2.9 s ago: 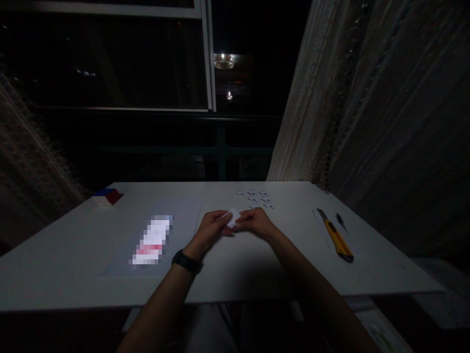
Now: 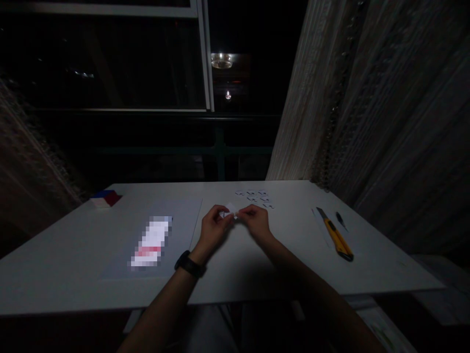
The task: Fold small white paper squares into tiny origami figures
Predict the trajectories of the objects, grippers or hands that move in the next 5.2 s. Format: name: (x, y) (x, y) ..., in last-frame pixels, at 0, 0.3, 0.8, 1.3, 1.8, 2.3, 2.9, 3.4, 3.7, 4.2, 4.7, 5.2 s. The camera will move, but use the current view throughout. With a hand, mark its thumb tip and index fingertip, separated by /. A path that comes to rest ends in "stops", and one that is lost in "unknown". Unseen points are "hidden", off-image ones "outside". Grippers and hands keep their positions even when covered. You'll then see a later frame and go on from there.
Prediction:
left hand: (233, 216)/(229, 213) (231, 214)/(227, 211) (233, 217)/(228, 212) (235, 220)/(229, 213) (235, 218)/(229, 212) (234, 219)/(225, 203) (231, 217)/(222, 209) (231, 216)/(221, 209) (235, 217)/(224, 206) (235, 218)/(225, 209) stops
right hand: (236, 213)/(240, 214) (235, 216)/(237, 212) (235, 215)/(240, 213) (236, 216)/(242, 212) (236, 214)/(242, 211) (237, 215)/(243, 211) (236, 215)/(243, 212) (234, 216)/(241, 213) (235, 216)/(241, 214) (235, 219)/(239, 219) (235, 217)/(240, 218) (231, 224)/(238, 218)

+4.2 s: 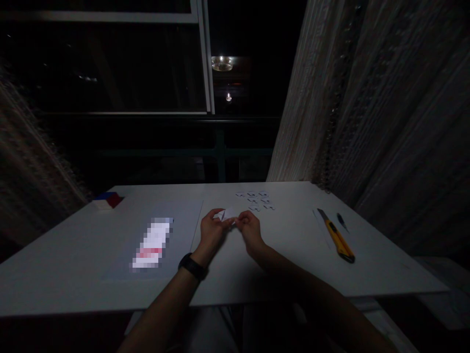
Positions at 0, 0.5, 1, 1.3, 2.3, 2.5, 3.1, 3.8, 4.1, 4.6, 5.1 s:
small white folded paper: (228, 216) (227, 215) (228, 216) (230, 216) (231, 216) (232, 217) (235, 214) (232, 214) (235, 224) (235, 220) (231, 217)
left hand: (235, 220)/(226, 211) (233, 219)/(223, 209) (232, 222)/(224, 212) (234, 222)/(227, 211) (234, 221)/(230, 224) (233, 222)/(229, 226) (235, 221)/(235, 225) (230, 219)/(228, 218) (233, 228)/(235, 225) (232, 222)/(233, 218) (231, 222)/(230, 214)
right hand: (235, 220)/(240, 220) (235, 219)/(240, 219) (232, 225)/(238, 219) (233, 226)/(244, 220) (233, 229)/(238, 213) (233, 230)/(236, 216) (232, 226)/(237, 215) (241, 222)/(237, 211) (239, 236)/(233, 226) (236, 228)/(232, 225) (235, 229)/(232, 225)

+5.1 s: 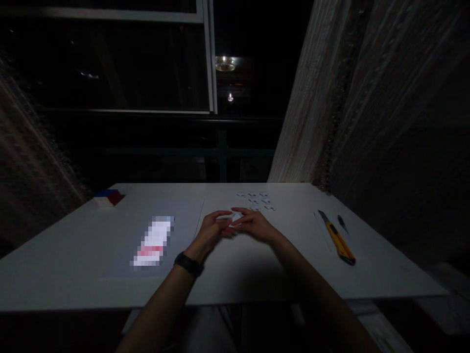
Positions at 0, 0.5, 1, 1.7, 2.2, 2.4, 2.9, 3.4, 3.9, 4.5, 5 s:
right hand: (236, 228)/(233, 224) (237, 217)/(237, 218) (238, 215)/(239, 217) (239, 213)/(240, 216) (237, 213)/(236, 215) (237, 213)/(235, 215) (237, 220)/(234, 218) (237, 216)/(236, 217) (239, 215)/(237, 218) (240, 214)/(242, 216) (242, 213)/(242, 215)

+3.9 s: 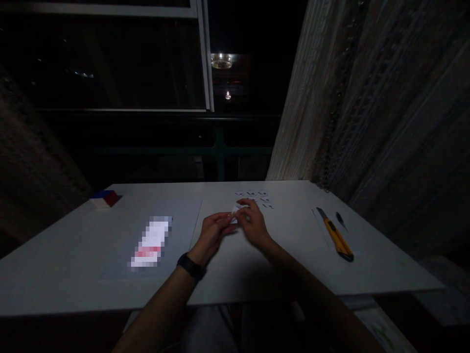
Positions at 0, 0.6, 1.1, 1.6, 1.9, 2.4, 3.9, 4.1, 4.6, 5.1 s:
right hand: (237, 214)/(235, 217) (238, 212)/(240, 215) (239, 212)/(240, 214) (238, 213)/(238, 214) (239, 212)/(238, 214) (238, 213)/(238, 215) (238, 212)/(243, 205) (236, 213)/(241, 206) (241, 211)/(241, 208) (240, 211)/(238, 217)

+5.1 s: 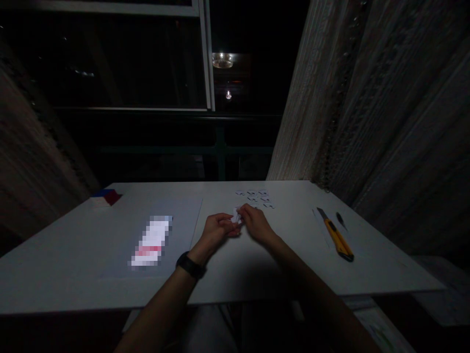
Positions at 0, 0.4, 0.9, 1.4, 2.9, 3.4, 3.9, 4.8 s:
left hand: (239, 224)/(232, 218) (242, 225)/(233, 220) (238, 226)/(229, 221) (240, 228)/(230, 224) (240, 228)/(233, 228) (243, 229)/(235, 229) (243, 226)/(235, 227) (242, 230)/(236, 232)
right hand: (240, 211)/(239, 217) (238, 211)/(238, 215) (233, 217)/(239, 209) (234, 219)/(240, 212) (234, 219)/(236, 212) (233, 220)/(234, 207) (235, 217)/(234, 210) (238, 216)/(239, 223)

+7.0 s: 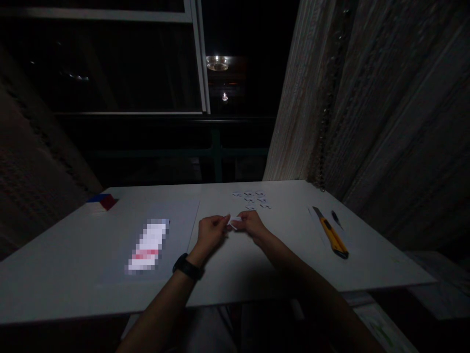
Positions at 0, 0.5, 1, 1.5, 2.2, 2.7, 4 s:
left hand: (230, 216)/(230, 226) (232, 221)/(231, 227) (228, 215)/(226, 224) (227, 216)/(225, 217) (229, 217)/(223, 221) (228, 218)/(227, 214) (226, 214)/(224, 216)
right hand: (229, 223)/(236, 224) (230, 229)/(236, 226) (229, 228)/(231, 220) (228, 225)/(231, 221) (226, 226)/(229, 217) (233, 216)/(235, 216) (231, 219)/(230, 217)

